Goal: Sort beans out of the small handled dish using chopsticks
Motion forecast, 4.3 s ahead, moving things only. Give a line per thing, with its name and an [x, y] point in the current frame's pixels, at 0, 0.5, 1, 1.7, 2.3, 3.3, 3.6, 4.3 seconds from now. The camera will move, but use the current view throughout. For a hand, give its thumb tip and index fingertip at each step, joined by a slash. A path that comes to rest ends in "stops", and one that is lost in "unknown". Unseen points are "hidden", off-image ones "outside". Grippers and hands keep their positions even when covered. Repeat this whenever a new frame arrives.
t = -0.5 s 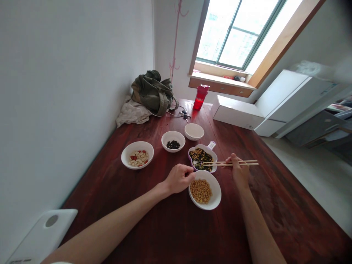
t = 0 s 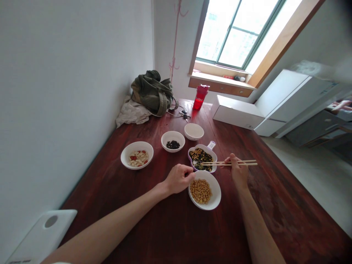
pair of wooden chopsticks: [230, 163] [231, 168] [241, 164] [237, 164] [240, 164] [232, 164] stops
right hand: [230, 154]/[226, 162] [236, 156]/[231, 166] [241, 153]/[235, 163] [236, 153]/[231, 164] [241, 153]/[234, 162] [231, 153]/[226, 163] [231, 154]/[225, 163] [234, 153]/[228, 162]

